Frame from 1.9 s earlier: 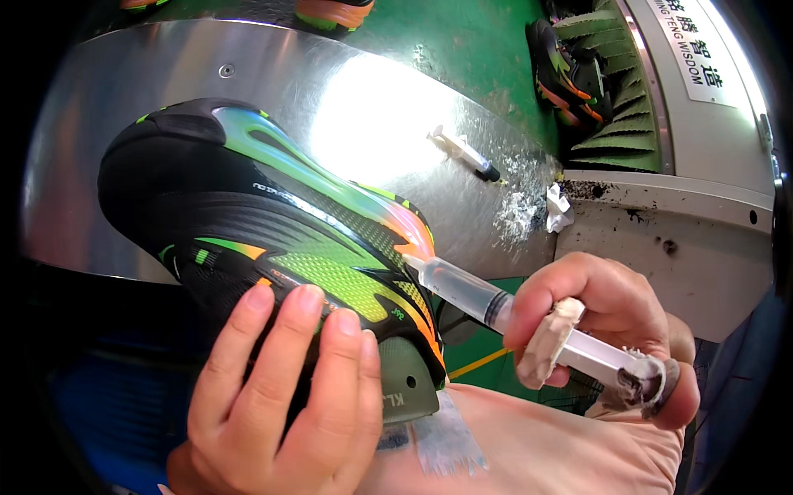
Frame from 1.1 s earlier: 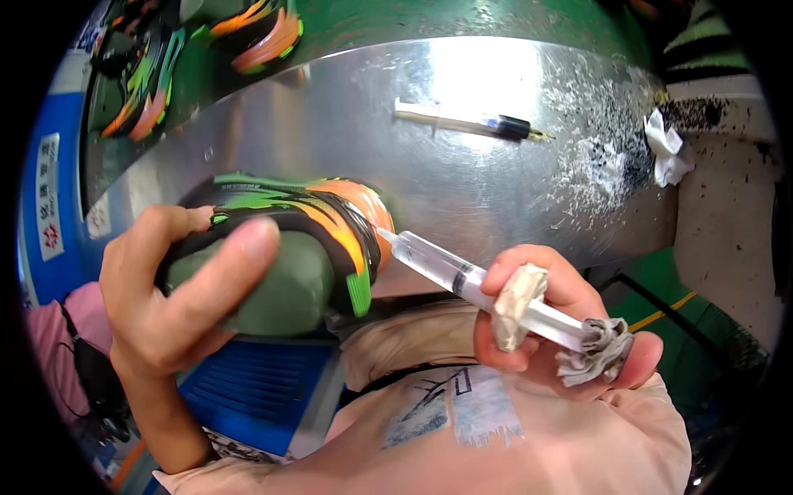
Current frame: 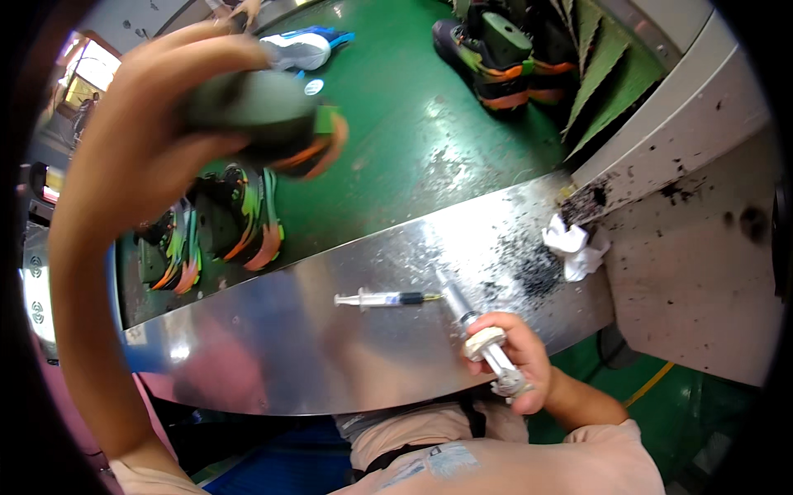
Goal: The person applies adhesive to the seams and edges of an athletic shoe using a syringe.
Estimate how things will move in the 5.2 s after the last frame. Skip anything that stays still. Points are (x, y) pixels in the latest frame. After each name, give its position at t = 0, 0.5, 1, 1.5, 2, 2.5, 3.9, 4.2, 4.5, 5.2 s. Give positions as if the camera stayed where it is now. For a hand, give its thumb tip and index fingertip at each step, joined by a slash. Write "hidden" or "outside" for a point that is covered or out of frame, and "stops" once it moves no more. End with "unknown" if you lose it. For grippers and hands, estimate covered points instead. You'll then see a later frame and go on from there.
black, green and orange athletic shoe: (266, 121) (470, 81) stops
black, green and orange athletic shoe: (242, 217) (242, 217) (187, 233) (277, 356) (365, 360) (386, 355) (363, 380) (357, 384) (368, 368) (408, 334)
clear syringe with cloth-wrapped grip: (477, 332) (503, 338) (502, 286) (570, 277) (623, 307) (378, 352) (483, 400) (505, 416) (481, 451) (460, 372)
left hand: (221, 143)/(262, 62) (282, 110)/(300, 41) (168, 226)/(161, 213) (250, 362)/(260, 308) (398, 449)/(405, 438) (423, 479)/(426, 457) (382, 479)/(385, 474) (375, 476)/(378, 470) (391, 468)/(395, 460) (441, 463)/(450, 447)
right hand: (527, 413)/(465, 318) (485, 425)/(489, 325) (488, 336)/(500, 265) (563, 324)/(568, 257) (671, 352)/(627, 278) (663, 236)/(332, 348) (688, 377)/(468, 395) (689, 420)/(490, 406) unknown

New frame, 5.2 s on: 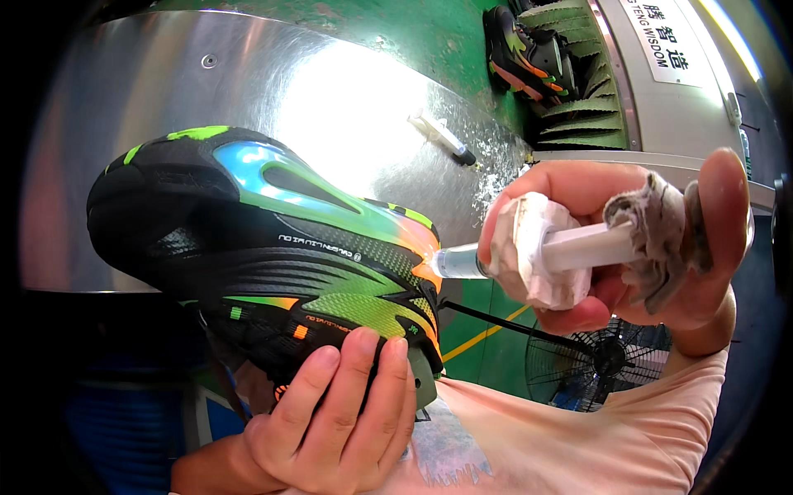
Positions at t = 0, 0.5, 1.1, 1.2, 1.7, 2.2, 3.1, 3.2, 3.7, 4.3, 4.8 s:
black, green and orange athletic shoe: (273, 254) (215, 276) (218, 278) (220, 280) (231, 299) (243, 316) (251, 268) (241, 270) (85, 274) (177, 274) (212, 297)
clear syringe with cloth-wrapped grip: (520, 254) (478, 309) (467, 373) (438, 419) (513, 378) (484, 326) (399, 336) (388, 347) (456, 236) (473, 253) hidden
left hand: (390, 410)/(398, 387) (341, 456)/(344, 433) (367, 453)/(361, 436) (372, 440)/(362, 425) (379, 428)/(380, 411) (308, 448)/(306, 427) (187, 223)/(257, 16) (183, 219)/(244, 12) unknown

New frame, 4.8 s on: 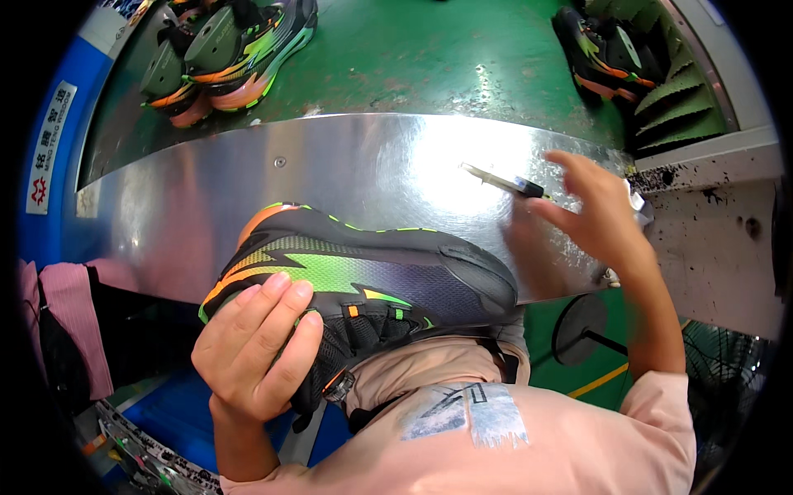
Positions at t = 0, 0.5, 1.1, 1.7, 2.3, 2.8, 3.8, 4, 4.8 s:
black, green and orange athletic shoe: (359, 285) (340, 266) (348, 274) (433, 312) (485, 324) (460, 326) (411, 322) (442, 316) (388, 314)
syringe with black adhesive: (506, 182) (621, 219) (654, 223) (583, 249) (510, 323) (555, 317) (618, 342) (632, 315) (598, 287)
left hand: (308, 331)/(312, 315) (288, 315)/(252, 244) (279, 321)/(254, 247) (428, 374)/(443, 373) (507, 399)/(526, 391) (477, 414)/(495, 406) (353, 390)/(359, 385) (367, 382)/(366, 367) (340, 389)/(283, 312)
right hand: (546, 201)/(555, 161) (601, 219)/(605, 210) (662, 219)/(625, 196) (739, 198)/(641, 231) (695, 170)/(566, 253) (739, 289)/(589, 311) (744, 352)/(642, 356) (731, 321)/(638, 327) (664, 294)/(575, 300)

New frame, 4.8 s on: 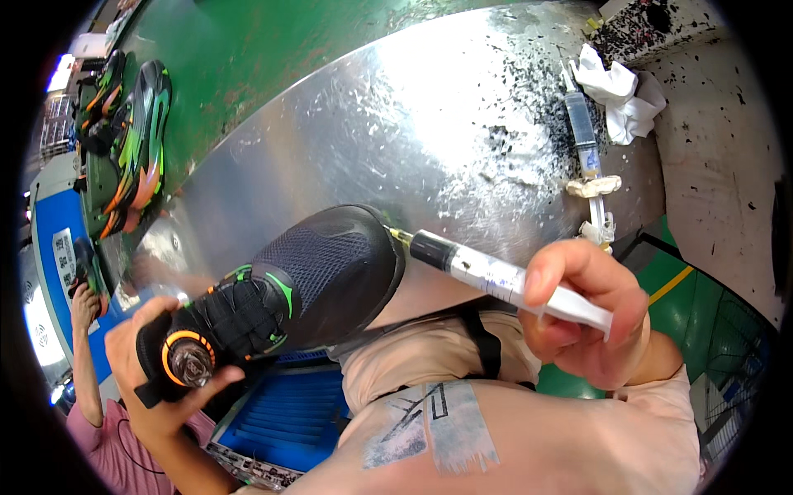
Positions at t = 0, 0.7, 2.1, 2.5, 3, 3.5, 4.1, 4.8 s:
black, green and orange athletic shoe: (279, 297) (300, 305) (338, 282) (245, 145) outside stops
black, green and orange athletic shoe: (139, 142) (139, 142) (139, 142) (139, 142) (139, 142) (171, 149) (245, 217) (302, 313)
syringe with black adhesive: (498, 277) (482, 290) (483, 356) (537, 170) (564, 189) (557, 167) (544, 155) (397, 219)
left hand: (239, 373)/(169, 308) (279, 411)/(224, 380) (308, 344)/(252, 326) (186, 160)/(176, 146) outside (154, 159)/(133, 163) (222, 272)/(180, 222) (298, 365)/(293, 357)
right hand: (658, 300)/(492, 283) (620, 367)/(484, 289) (503, 471)/(482, 380) (555, 213)/(528, 174) (617, 238)/(583, 199) (582, 204)/(556, 162) (540, 203)/(536, 169) (677, 103)/(403, 226)

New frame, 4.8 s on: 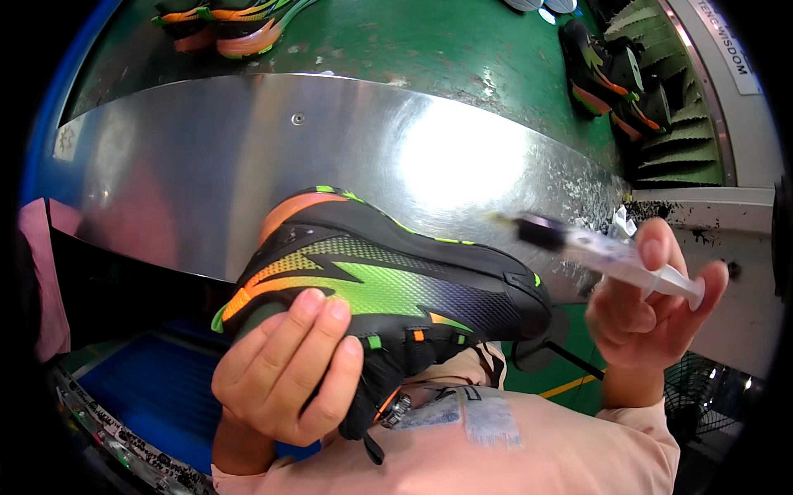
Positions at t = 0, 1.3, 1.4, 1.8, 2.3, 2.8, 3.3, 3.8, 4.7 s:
black, green and orange athletic shoe: (384, 291) (391, 292) (383, 295) (381, 304) (389, 302) (371, 270) (279, 255) (245, 282) (342, 294)
syringe with black adhesive: (601, 254) (534, 252) (537, 260) (550, 314) (594, 341) (578, 323) (505, 306) (483, 321) (444, 353)
left hand: (346, 352)/(353, 340) (402, 383)/(417, 370) (397, 386)/(408, 370) (349, 387)/(351, 378) (316, 368)/(316, 359) (261, 310)/(246, 256) (151, 303)/(140, 185) (183, 402)/(90, 272) (295, 423)/(225, 356)
right hand: (731, 259)/(641, 259) (719, 234)/(544, 260) (714, 245)/(550, 268) (707, 326)/(561, 322) (717, 381)/(617, 355) (696, 338)/(601, 331) (633, 332)/(517, 311) (610, 363)/(503, 321) (498, 461)/(472, 370)

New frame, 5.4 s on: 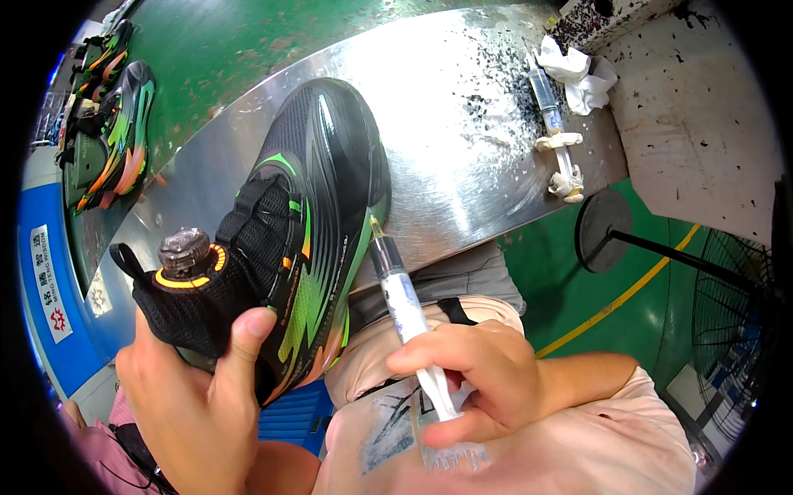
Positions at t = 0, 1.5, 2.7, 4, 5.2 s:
black, green and orange athletic shoe: (291, 241) (210, 275) (221, 269) (245, 273) (228, 278)
clear syringe with cloth-wrapped grip: (553, 124) (488, 149) (200, 234) (339, 283) (264, 281)
syringe with black adhesive: (406, 312) (351, 181) stops
left hand: (248, 306)/(212, 297) (223, 337)/(218, 317) (263, 340)/(259, 326) (275, 367)/(259, 358) (263, 384)/(263, 372)
right hand: (423, 451)/(397, 346) (493, 217)/(503, 139) (88, 221)/(188, 228) unknown

